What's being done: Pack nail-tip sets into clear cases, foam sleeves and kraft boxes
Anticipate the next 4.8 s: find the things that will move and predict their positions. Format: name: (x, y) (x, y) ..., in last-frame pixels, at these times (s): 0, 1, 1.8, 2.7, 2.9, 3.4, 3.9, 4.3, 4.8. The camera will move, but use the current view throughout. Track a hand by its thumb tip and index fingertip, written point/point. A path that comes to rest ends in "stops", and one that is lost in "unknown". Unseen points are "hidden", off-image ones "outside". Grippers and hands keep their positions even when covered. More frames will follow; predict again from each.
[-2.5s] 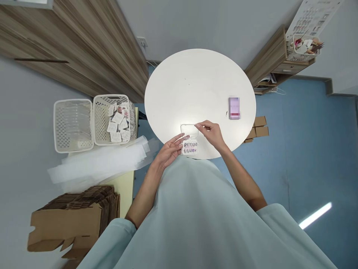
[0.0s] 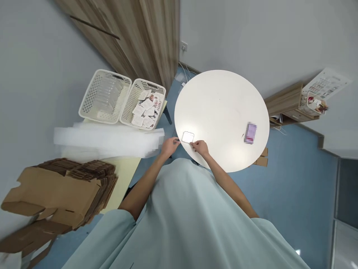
white foam wrapping sheet: hidden (109, 142) (78, 146) (217, 134) (218, 138) (218, 132) (221, 128) (218, 128) (215, 128)
left hand: (181, 142)/(180, 139) (118, 146)/(116, 141) (110, 145)/(107, 142) (213, 136)/(212, 134) (216, 138)/(214, 139) (215, 135)/(215, 134) (220, 131)/(216, 132) (215, 129)/(216, 131) unknown
right hand: (191, 143)/(193, 148) (141, 146)/(144, 147) (104, 137)/(115, 138) (223, 137)/(224, 140) (222, 140)/(222, 143) (221, 135)/(220, 138) (221, 133)/(220, 135) (223, 132)/(222, 134) (227, 135)/(229, 136)

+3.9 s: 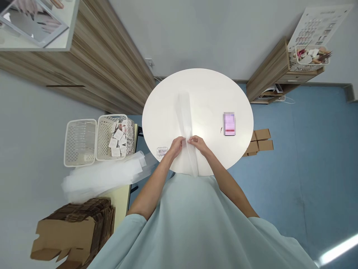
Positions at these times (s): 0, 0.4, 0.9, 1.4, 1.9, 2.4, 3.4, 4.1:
clear plastic case of nail tips: (162, 152) (162, 152) (162, 152) (162, 152) (164, 153) (183, 155) (187, 156) hidden
white foam wrapping sheet: (187, 134) (180, 137) (179, 137) (182, 137) (190, 135) (191, 136) (188, 133) (182, 134)
left hand: (186, 138)/(182, 141) (177, 139)/(181, 140) unknown
right hand: (187, 140)/(190, 141) (185, 140)/(189, 141) (193, 140)/(198, 140) (194, 140)/(199, 142) (202, 135)/(205, 136) (204, 144)/(208, 144) (191, 162)/(191, 164) (184, 163)/(186, 164)

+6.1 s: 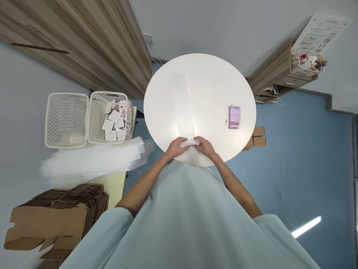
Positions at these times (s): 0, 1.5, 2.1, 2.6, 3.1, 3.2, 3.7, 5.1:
white foam wrapping sheet: (186, 123) (186, 127) (186, 127) (186, 129) (185, 130) (185, 129) (186, 127) (187, 132)
left hand: (188, 146)/(188, 140) (187, 147)/(185, 140) (181, 136)/(180, 132) (184, 146)/(187, 136) (184, 142)/(182, 141) (182, 139)/(180, 142) (182, 135)/(185, 128) (185, 139)/(187, 133)
right hand: (196, 145)/(193, 140) (191, 147)/(190, 142) (191, 134)/(192, 127) (190, 146)/(187, 136) (190, 140)/(190, 140) (190, 137)/(190, 139) (190, 133)/(186, 129) (189, 142)/(188, 134)

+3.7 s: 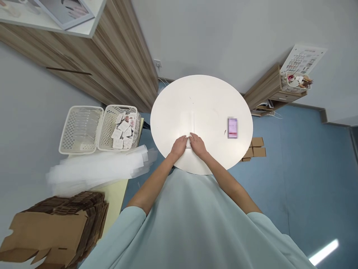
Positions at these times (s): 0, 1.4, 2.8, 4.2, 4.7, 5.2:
white foam wrapping sheet: (188, 136) (189, 141) (180, 143) (171, 147) stops
left hand: (184, 143)/(188, 138) (187, 147)/(189, 142) (175, 149)/(173, 145) (91, 223)/(88, 217) (86, 233)/(90, 228) (72, 237)/(83, 230)
right hand: (192, 142)/(188, 138) (191, 150)/(190, 143) (183, 153)/(182, 148) (147, 190)/(139, 182) (112, 221)/(99, 219) (90, 234)/(81, 235)

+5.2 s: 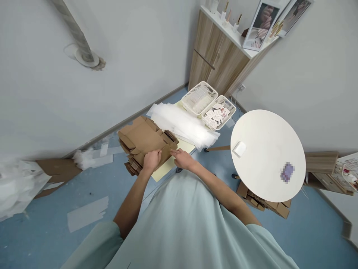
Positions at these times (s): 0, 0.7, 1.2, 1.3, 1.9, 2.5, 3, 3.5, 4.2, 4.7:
kraft cardboard mailer box: (144, 142) (139, 134) (276, 133) (291, 144) (270, 164) (270, 162) (273, 164) (275, 164) (277, 166) (279, 166)
left hand: (160, 152)/(162, 154) (146, 142)/(151, 137) (253, 153)/(267, 150) (265, 159)/(277, 159) (251, 172)/(256, 174) (247, 171)/(250, 168) (252, 166)/(252, 162) (255, 163)/(252, 161) (256, 165)/(257, 158) (252, 169)/(257, 156)
right hand: (177, 160)/(170, 156) (173, 159)/(172, 156) (285, 156)/(281, 154) (292, 162)/(289, 162) (272, 179)/(269, 180) (266, 165)/(270, 159) (259, 175)/(269, 163) (257, 175)/(268, 163) (257, 175)/(268, 164) (260, 174)/(269, 164)

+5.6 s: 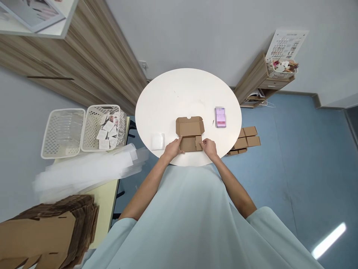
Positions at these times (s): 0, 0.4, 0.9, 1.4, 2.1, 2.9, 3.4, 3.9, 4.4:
white foam wrapping sheet: (158, 141) (158, 141) (158, 141) (158, 141) (185, 142) (190, 142) stops
left hand: (184, 153)/(182, 136) (184, 153)/(183, 136) (171, 146)/(167, 139) (161, 141)/(152, 140) (183, 142)/(176, 142) (189, 148)/(187, 143) (187, 145)/(186, 141) (178, 126)/(170, 116) (180, 135)/(178, 125)
right hand: (201, 143)/(201, 144) (203, 143)/(202, 144) (203, 143)/(206, 146) (205, 142)/(206, 145) (190, 145)/(194, 143) (196, 148)/(195, 146) (197, 142)/(195, 139) (199, 122)/(201, 116) (202, 132)/(202, 122)

